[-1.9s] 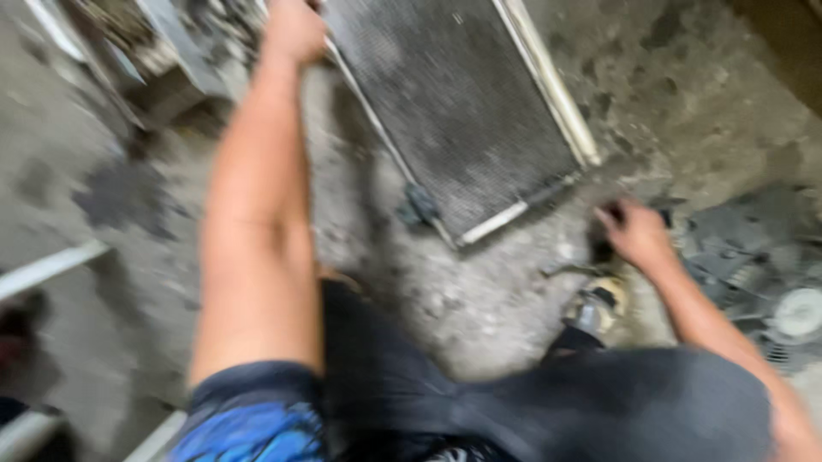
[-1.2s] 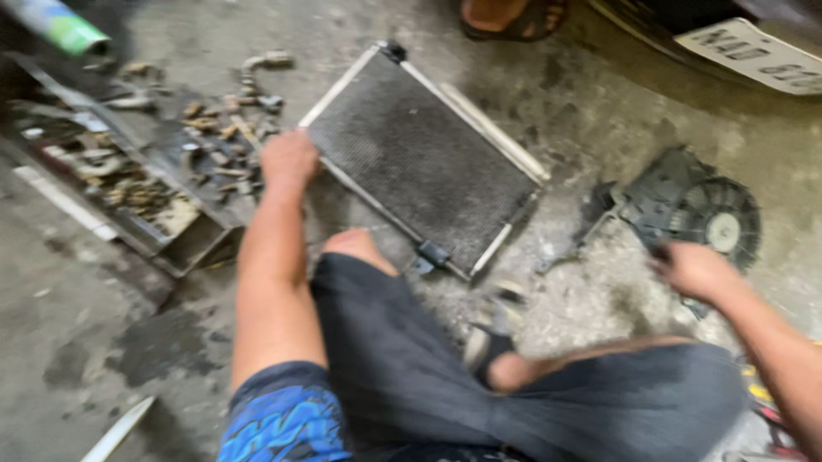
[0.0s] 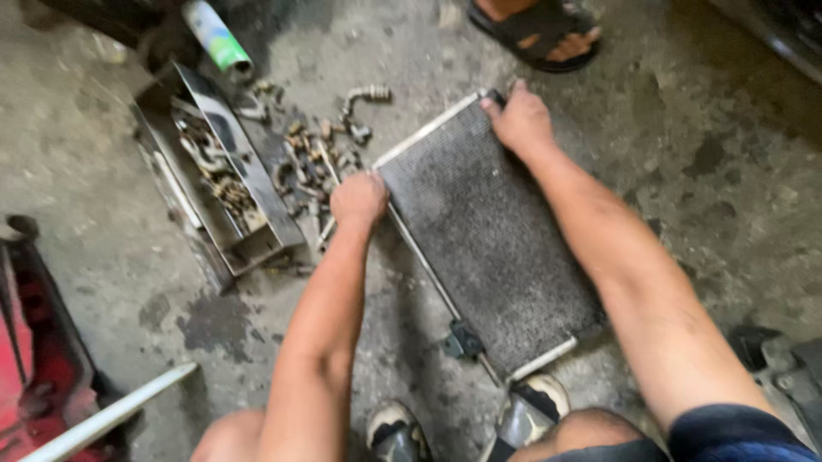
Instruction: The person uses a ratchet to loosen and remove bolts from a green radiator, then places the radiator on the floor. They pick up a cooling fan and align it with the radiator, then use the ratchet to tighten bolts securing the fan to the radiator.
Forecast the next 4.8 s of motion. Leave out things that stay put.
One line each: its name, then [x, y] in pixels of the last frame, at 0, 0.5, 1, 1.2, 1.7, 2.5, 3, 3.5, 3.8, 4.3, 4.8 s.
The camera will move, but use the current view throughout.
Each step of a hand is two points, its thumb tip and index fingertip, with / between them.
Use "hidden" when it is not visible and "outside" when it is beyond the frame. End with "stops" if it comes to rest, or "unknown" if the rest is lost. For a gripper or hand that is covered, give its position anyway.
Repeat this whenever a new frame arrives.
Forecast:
cooling fan with gray shroud: [790, 379] [790, 379] [790, 379] [790, 379] [790, 379] [790, 379] [790, 379] [790, 379] [790, 379] outside outside
left hand: [376, 176]/[367, 189] [376, 172]/[364, 189] [378, 173]/[364, 187] [377, 174]/[364, 186] [376, 183]/[387, 196] [428, 203]/[442, 200] [422, 220]/[433, 213] [453, 204]/[471, 215] [373, 232]/[367, 251] [373, 291]/[362, 295] [360, 310]/[352, 306]
right hand: [486, 100]/[514, 95] [488, 100]/[492, 83] [505, 88]/[500, 81] [507, 66]/[505, 79] [484, 100]/[493, 88] [487, 109]/[504, 95] [534, 134]/[538, 118] [547, 213]/[555, 183] outside outside outside

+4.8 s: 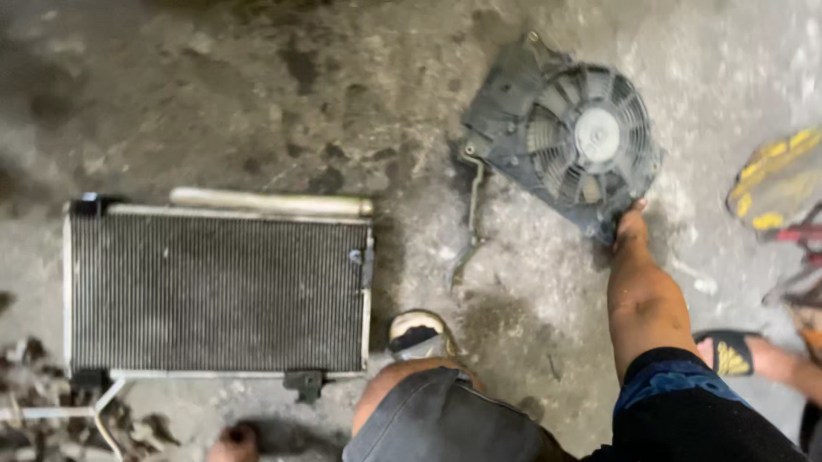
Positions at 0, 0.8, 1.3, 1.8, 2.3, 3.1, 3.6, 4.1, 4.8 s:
cooling fan with gray shroud: [572, 135] [564, 127] [567, 127] [567, 124] [565, 94] [570, 89] [101, 437] outside [231, 263]
left hand: [252, 408]/[246, 412] [261, 425]/[251, 421] [255, 430]/[248, 423] [253, 429]/[248, 421] [261, 413]/[255, 404] [297, 349]/[282, 331] [191, 372]/[182, 305] outside [155, 331]/[160, 306]
right hand: [643, 193]/[624, 207] [591, 191]/[582, 193] [592, 166]/[548, 172] [595, 150]/[570, 150] [629, 123]/[594, 123] [743, 110]/[732, 79] [265, 306]/[231, 253] [95, 183]/[68, 218] [353, 185]/[338, 192]

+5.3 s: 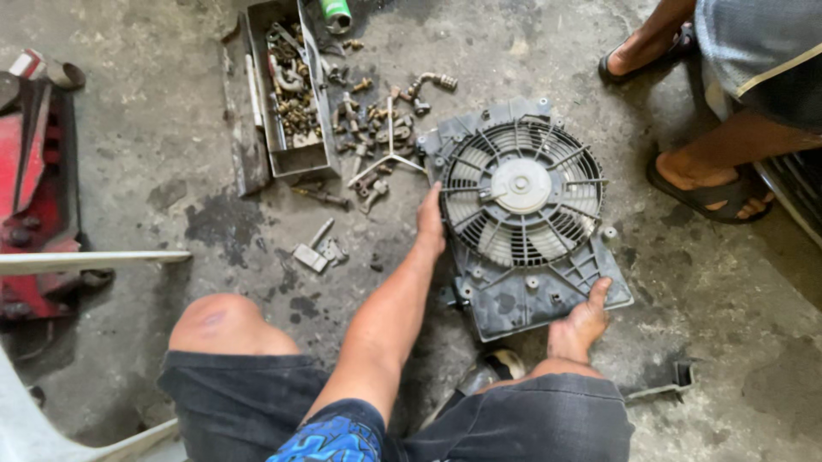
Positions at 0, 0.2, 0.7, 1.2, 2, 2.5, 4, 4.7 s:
left hand: [437, 183]/[452, 182] [436, 184]/[455, 186] [433, 191]/[447, 195] [432, 199]/[444, 207] [365, 204]/[353, 220] [379, 267]/[363, 254] [477, 289]/[479, 292] [455, 313]/[453, 309]
right hand: [607, 280]/[591, 273] [606, 281]/[591, 280] [598, 295]/[580, 293] [592, 294]/[573, 288] [651, 378]/[662, 390] [597, 332]/[601, 334] [592, 314]/[597, 306] [584, 321]/[585, 313]

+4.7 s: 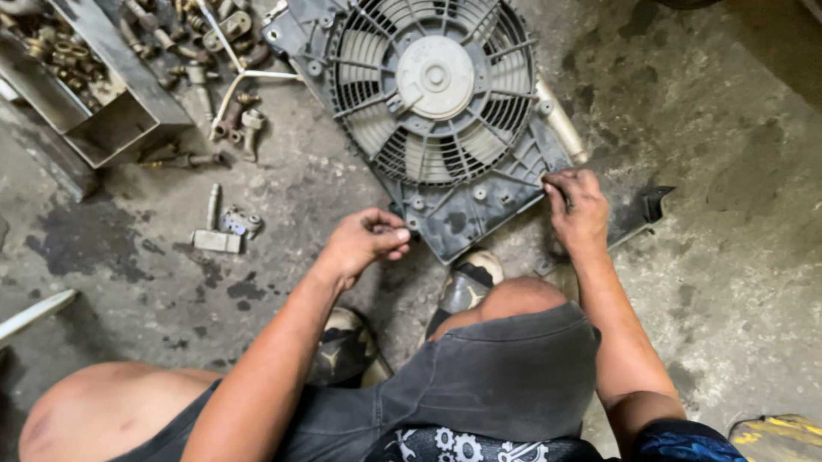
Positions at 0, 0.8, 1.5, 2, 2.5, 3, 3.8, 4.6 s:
dark metal mounting bracket: [624, 225] [624, 225] [624, 225] [624, 225] [608, 244] [646, 242] outside outside
left hand: [403, 234]/[401, 227] [422, 232]/[412, 220] [419, 229]/[414, 218] [417, 233]/[417, 221] [415, 237]/[406, 231] [416, 235]/[409, 227] [420, 219]/[419, 208] [415, 222]/[415, 214]
right hand: [548, 187]/[547, 179] [541, 180]/[553, 177] [542, 181]/[548, 174] [543, 182]/[548, 176] [598, 271]/[590, 238] [651, 231]/[632, 216] outside outside

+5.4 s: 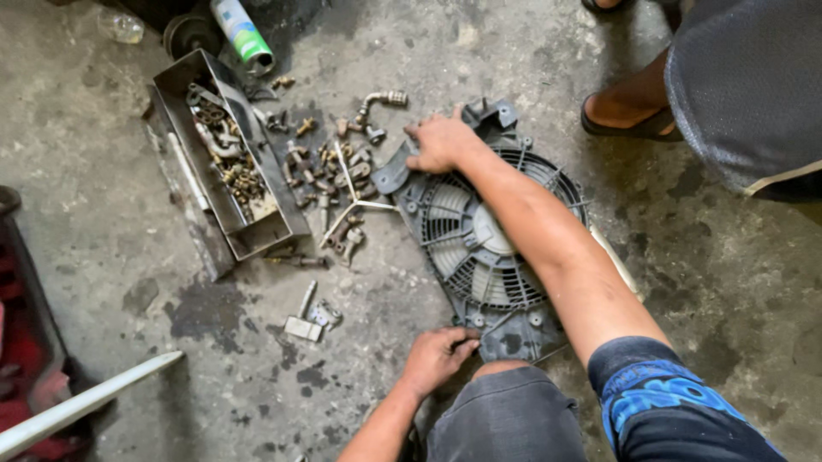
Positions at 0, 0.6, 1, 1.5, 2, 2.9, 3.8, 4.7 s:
left hand: [476, 345]/[477, 336] [474, 340]/[474, 329] [475, 341]/[475, 330] [474, 339]/[474, 330] [400, 259]/[408, 247] [386, 168]/[379, 163] [386, 176]/[379, 176] [391, 176]/[379, 179]
right hand: [412, 166]/[411, 129] [415, 171]/[406, 135] [408, 164]/[404, 131] [405, 176]/[410, 123] [417, 274]/[412, 254] [503, 92]/[504, 86] [500, 109]/[500, 103] [497, 110]/[503, 101]

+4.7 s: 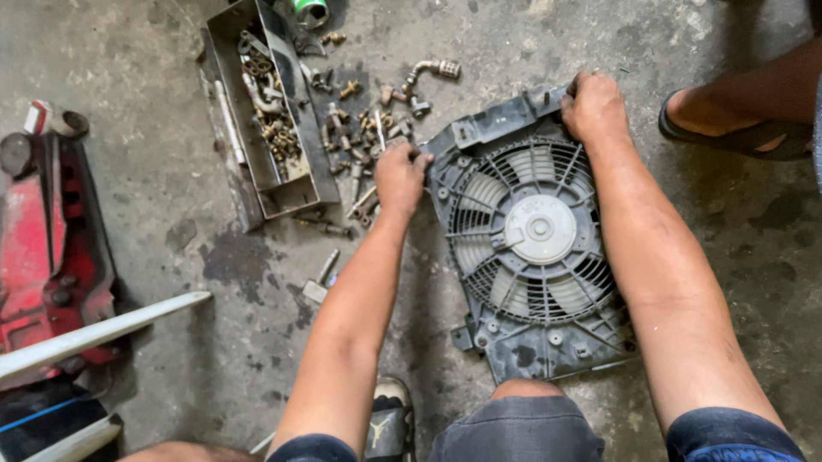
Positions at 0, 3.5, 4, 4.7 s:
Y-shaped socket wrench: [380, 173] [380, 173] [387, 169] [352, 177]
left hand: [430, 158]/[417, 159] outside [365, 219]/[360, 213] [349, 185]/[340, 183]
right hand: [564, 97]/[573, 87] [571, 87]/[579, 72] [583, 87]/[579, 74] [566, 96]/[572, 91]

